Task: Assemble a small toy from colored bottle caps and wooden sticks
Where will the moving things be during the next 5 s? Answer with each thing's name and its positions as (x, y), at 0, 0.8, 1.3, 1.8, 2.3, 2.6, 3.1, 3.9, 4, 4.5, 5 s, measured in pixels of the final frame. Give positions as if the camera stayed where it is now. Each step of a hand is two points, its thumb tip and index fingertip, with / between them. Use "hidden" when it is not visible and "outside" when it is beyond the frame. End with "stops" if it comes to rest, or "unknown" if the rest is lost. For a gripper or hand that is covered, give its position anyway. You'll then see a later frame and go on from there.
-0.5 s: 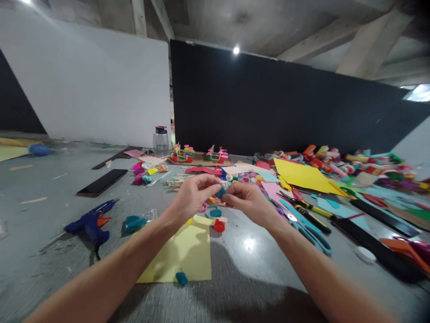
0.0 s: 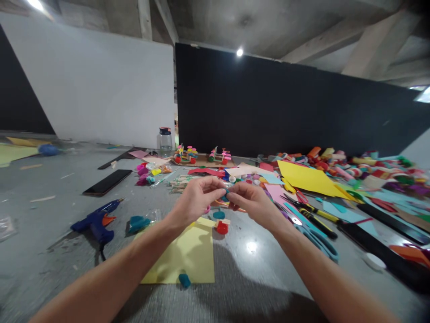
left hand: (227, 191)/(226, 191) (227, 189)/(225, 188) (227, 188)/(225, 194) (227, 191)/(226, 193) (228, 191)/(227, 195) (226, 192)/(225, 193) (228, 196)/(224, 196) (226, 197)/(227, 197) (226, 198)/(227, 200) (225, 193)/(225, 195) (226, 194)/(223, 201)
right hand: (226, 195)/(229, 201) (229, 191)/(220, 185) (229, 189)/(227, 192) (227, 192)/(229, 197) (227, 193)/(231, 200) stops

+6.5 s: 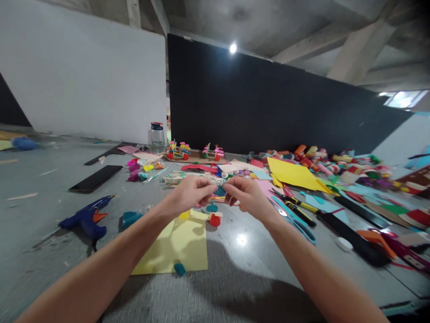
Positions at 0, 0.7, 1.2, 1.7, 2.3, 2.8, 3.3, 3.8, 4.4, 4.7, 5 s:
small flattened teal clay piece: (220, 190) (231, 203) (225, 213) (223, 209) (221, 208) stops
left hand: (220, 187)/(211, 199) (227, 199)/(224, 201) (217, 219)/(217, 203) (208, 181)/(203, 167) (205, 186)/(201, 182) (205, 187)/(201, 184) stops
right hand: (222, 186)/(223, 193) (234, 199)/(238, 206) (226, 208)/(231, 213) (224, 206)/(229, 210) (222, 204)/(229, 209) (221, 203)/(227, 209) (220, 206)/(225, 211) (219, 208)/(221, 211) (224, 201)/(224, 209) (226, 215)/(218, 206) (225, 218)/(218, 208)

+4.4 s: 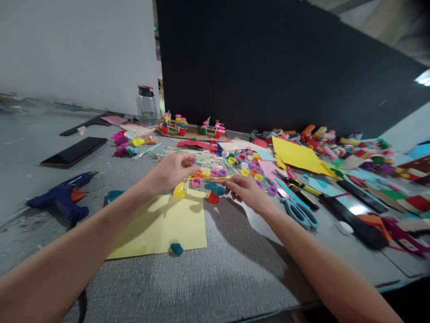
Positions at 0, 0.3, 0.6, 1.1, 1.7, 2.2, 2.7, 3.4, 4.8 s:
bottle cap and wooden stick toy: (198, 191) (198, 191) (198, 191) (198, 191) (198, 191) (201, 194) (201, 193) (200, 192) (205, 197)
left hand: (201, 168)/(198, 164) (200, 168)/(197, 163) (201, 167)/(198, 164) (201, 167)/(197, 163) (216, 196)/(223, 175) (223, 193)/(224, 193) (222, 194)/(218, 197) (220, 194)/(218, 195) (219, 191)/(225, 170)
right hand: (224, 183)/(223, 191) (225, 197)/(216, 187) (223, 201)/(216, 189) (222, 203)/(214, 192) (227, 187)/(223, 191) (221, 190)/(230, 201) (218, 192)/(226, 201) (218, 196)/(223, 201) (224, 187)/(224, 193)

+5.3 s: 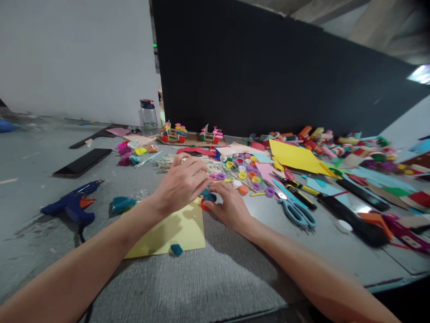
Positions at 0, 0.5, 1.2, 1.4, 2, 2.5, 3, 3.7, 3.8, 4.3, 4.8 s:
small flattened teal clay piece: (210, 197) (210, 196) (213, 196) (213, 196) (220, 190) (222, 189) (225, 191) (224, 189) (225, 189) (225, 189) (220, 190)
left hand: (210, 180)/(206, 182) (210, 180)/(207, 182) (204, 172)/(204, 171) (201, 165)/(201, 162) (190, 166)/(187, 155) (187, 201)/(189, 189) (188, 204)/(191, 197) (189, 203)/(191, 196) (190, 203)/(191, 196) (189, 203)/(190, 197) (184, 197)/(186, 189)
right hand: (205, 201)/(207, 193) (206, 201)/(209, 195) (212, 208)/(214, 189) (208, 212)/(211, 195) (218, 203)/(217, 186) (221, 201)/(219, 189) (222, 198)/(221, 186) stops

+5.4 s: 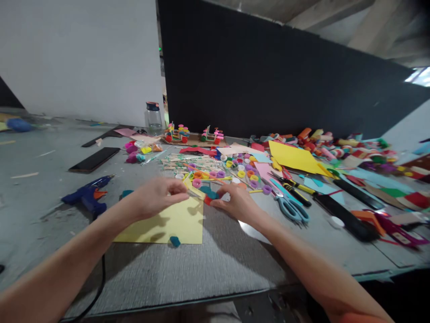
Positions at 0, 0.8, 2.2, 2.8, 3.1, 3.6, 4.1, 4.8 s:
small flattened teal clay piece: (212, 195) (206, 197) (206, 195) (206, 197) (207, 197) (204, 197) stops
left hand: (189, 194)/(186, 198) (204, 210)/(201, 206) (201, 204)/(202, 194) (203, 206)/(205, 195) (202, 207)/(205, 196) (202, 201)/(203, 197) (198, 198)/(195, 198) (195, 191)/(194, 202)
right hand: (211, 202)/(218, 198) (208, 203)/(211, 209) (206, 202)/(205, 196) stops

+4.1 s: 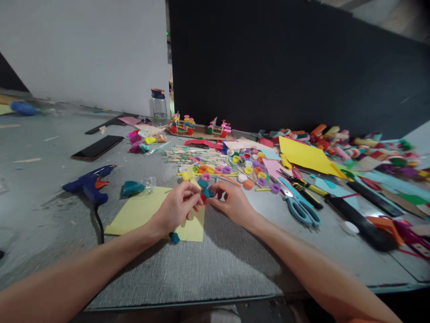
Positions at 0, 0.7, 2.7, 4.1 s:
small flattened teal clay piece: (208, 193) (208, 192) (212, 191) (210, 206)
left hand: (204, 194)/(199, 194) (200, 186)/(199, 198) (200, 196)/(200, 193) (206, 204)/(204, 214)
right hand: (209, 199)/(209, 195) (208, 198)/(208, 194) (212, 195)/(214, 194) (210, 206)/(212, 207)

